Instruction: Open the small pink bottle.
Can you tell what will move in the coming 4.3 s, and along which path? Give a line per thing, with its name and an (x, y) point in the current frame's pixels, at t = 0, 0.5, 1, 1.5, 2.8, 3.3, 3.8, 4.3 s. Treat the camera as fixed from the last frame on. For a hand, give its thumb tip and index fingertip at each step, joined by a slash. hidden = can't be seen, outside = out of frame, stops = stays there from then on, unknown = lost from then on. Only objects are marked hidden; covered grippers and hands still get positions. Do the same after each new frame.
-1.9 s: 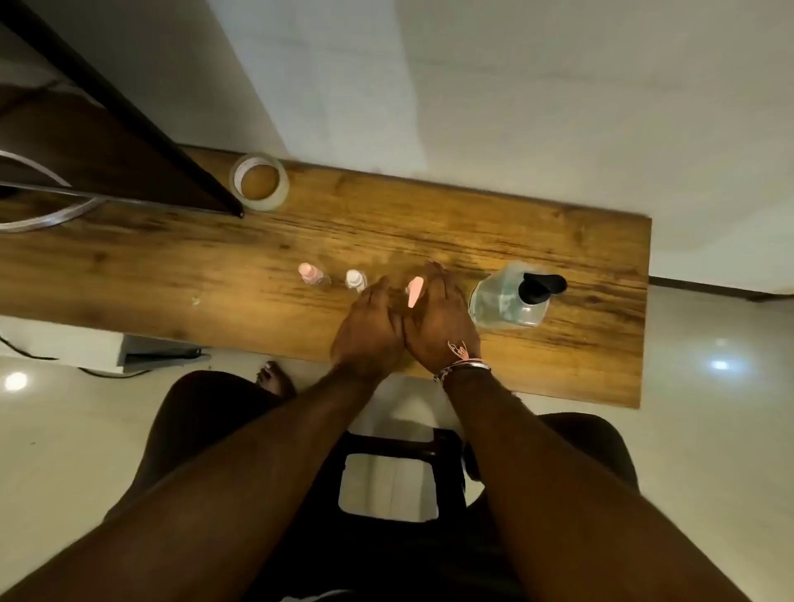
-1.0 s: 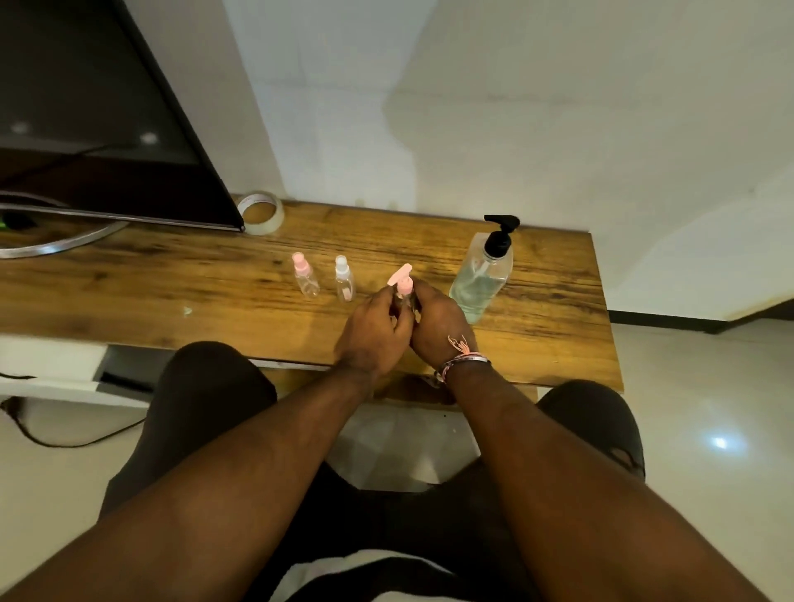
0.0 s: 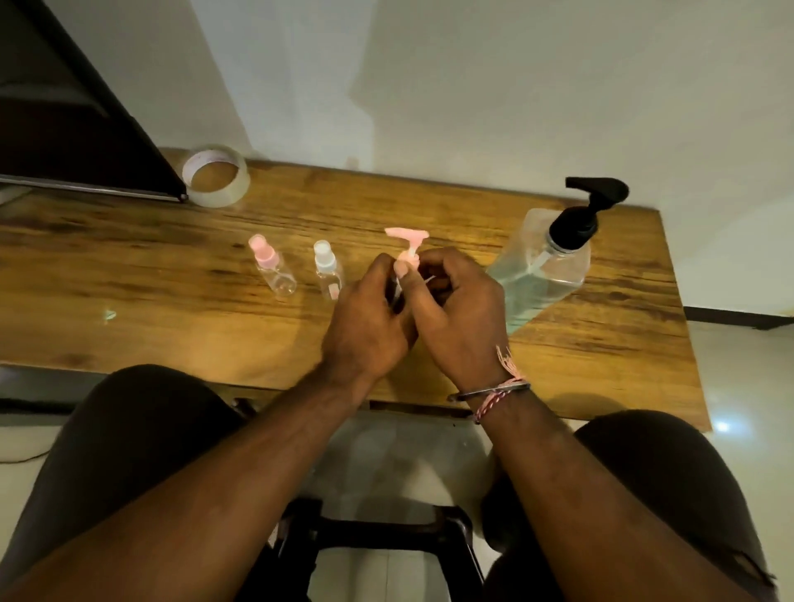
small clear plastic bottle: (399, 290) (408, 311) (395, 317) (386, 319) (378, 320) (365, 322) (336, 317) (361, 321)
pink pump cap with dip tube: (408, 252) (439, 279) (420, 289) (410, 285) (419, 276) (450, 282) (451, 323) (418, 342)
left hand: (425, 282)/(410, 280) (426, 304)/(425, 294) (422, 329)/(423, 317) (419, 322)/(417, 308) (405, 318)/(398, 321) (389, 319)/(383, 327) (359, 311)/(352, 319) (380, 318)/(369, 313)
right hand: (409, 262)/(414, 261) (411, 258)/(430, 294) (385, 287)/(417, 300) (385, 294)/(406, 289) (401, 288)/(417, 265) (435, 286)/(453, 273) (433, 320)/(456, 309) (398, 338)/(422, 325)

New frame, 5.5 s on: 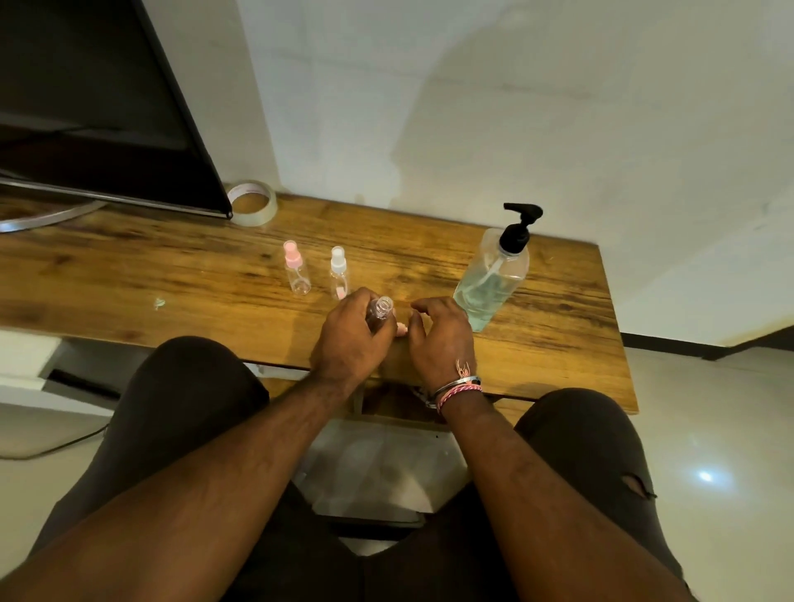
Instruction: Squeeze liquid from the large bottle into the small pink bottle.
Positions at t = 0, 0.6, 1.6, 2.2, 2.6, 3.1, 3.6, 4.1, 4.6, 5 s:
small clear plastic bottle: (377, 313) (452, 219) (471, 223) (476, 221) (477, 224) (479, 218) (478, 226) stops
left hand: (394, 312)/(383, 311) (468, 223)/(451, 232) (481, 232)/(472, 229) (493, 227)/(478, 223) (493, 231)/(477, 226) (501, 224)/(481, 222) (493, 233)/(478, 225) (496, 233)/(481, 223) (494, 228)/(479, 229) (491, 229)/(480, 231)
right hand: (415, 314)/(413, 306) (478, 212)/(472, 212) (518, 159)/(492, 213) (500, 189)/(495, 204) (502, 220)/(499, 220) (497, 163)/(487, 196) (510, 181)/(501, 201) (510, 192)/(503, 204) (511, 195)/(505, 199) (513, 208)/(510, 207)

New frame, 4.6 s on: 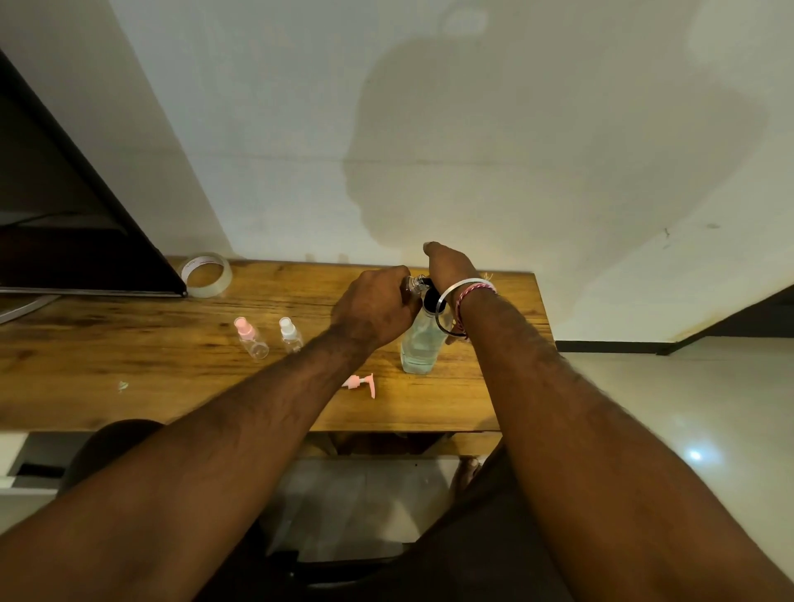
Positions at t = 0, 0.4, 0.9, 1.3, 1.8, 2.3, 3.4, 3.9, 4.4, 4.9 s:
right hand: (434, 256)/(433, 256) (437, 267)/(437, 264) (421, 240)/(419, 265) (435, 265)/(435, 258) (423, 241)/(418, 263) (428, 233)/(423, 256) (425, 233)/(420, 254) (448, 244)/(439, 252) (428, 235)/(422, 255) (436, 238)/(428, 255)

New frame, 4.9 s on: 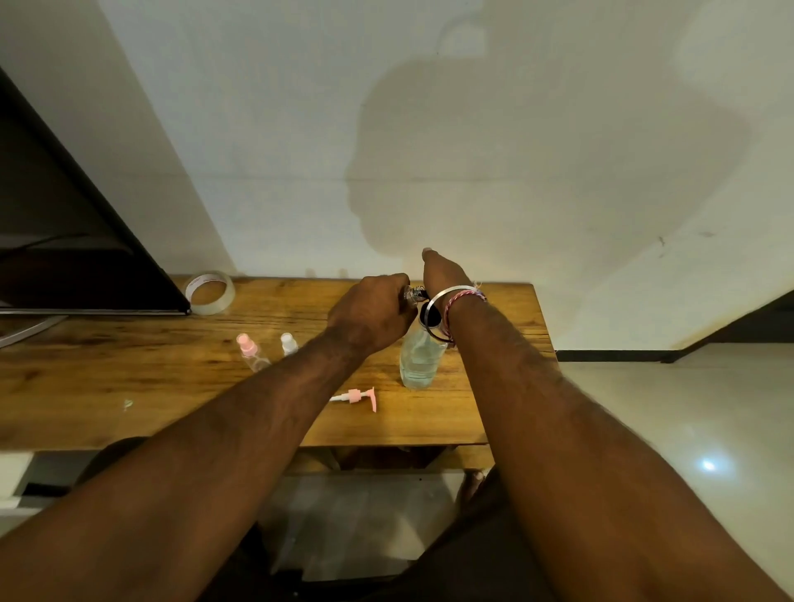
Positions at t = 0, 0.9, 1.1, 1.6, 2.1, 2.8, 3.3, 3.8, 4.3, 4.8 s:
left hand: (413, 300)/(406, 295) (412, 297)/(404, 294) (415, 296)/(406, 293) (416, 302)/(406, 302) (417, 312)/(405, 292) (419, 315)/(407, 297) (418, 311)/(404, 298) stops
right hand: (432, 253)/(425, 270) (424, 245)/(417, 266) (429, 250)/(422, 269) (437, 247)/(425, 283) (429, 241)/(415, 272) (440, 247)/(428, 286) (435, 239)/(421, 272) (425, 251)/(418, 275) (441, 257)/(429, 279) (421, 250)/(422, 271)

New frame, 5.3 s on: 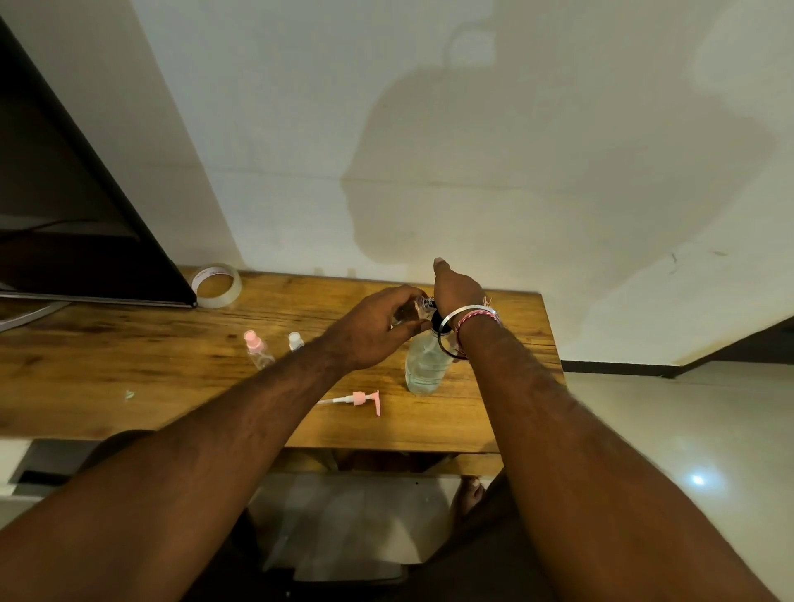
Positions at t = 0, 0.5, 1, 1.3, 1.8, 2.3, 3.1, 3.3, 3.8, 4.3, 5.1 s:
left hand: (428, 321)/(429, 304) (427, 313)/(429, 292) (428, 319)/(429, 301) (427, 321)/(427, 304) (428, 315)/(427, 294) (429, 319)/(427, 301) (430, 314)/(428, 293) (430, 314)/(427, 292) (427, 319)/(426, 299) (425, 312)/(424, 288) (423, 317)/(425, 297)
right hand: (446, 257)/(430, 293) (430, 250)/(434, 271) (445, 257)/(431, 286) (449, 258)/(436, 287) (445, 251)/(443, 267) (454, 255)/(436, 286) (447, 236)/(440, 267) (448, 244)/(440, 272) (456, 249)/(435, 298) (439, 241)/(431, 268) (449, 253)/(434, 294)

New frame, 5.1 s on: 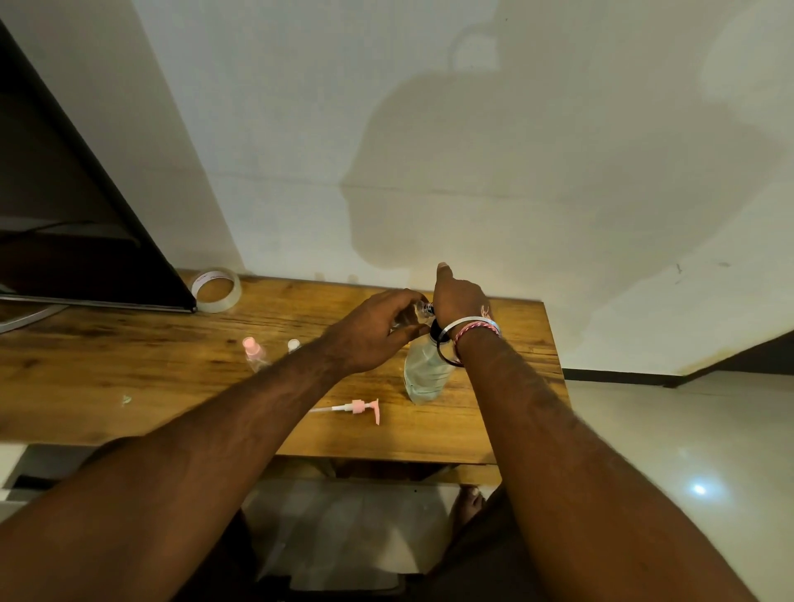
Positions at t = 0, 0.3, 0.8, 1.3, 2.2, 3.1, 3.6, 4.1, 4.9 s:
right hand: (451, 262)/(436, 302) (453, 260)/(432, 299) (450, 243)/(434, 276) (453, 259)/(432, 297) (463, 262)/(440, 292) (450, 248)/(434, 290) (455, 255)/(436, 299) (451, 257)/(433, 310) (444, 249)/(434, 282)

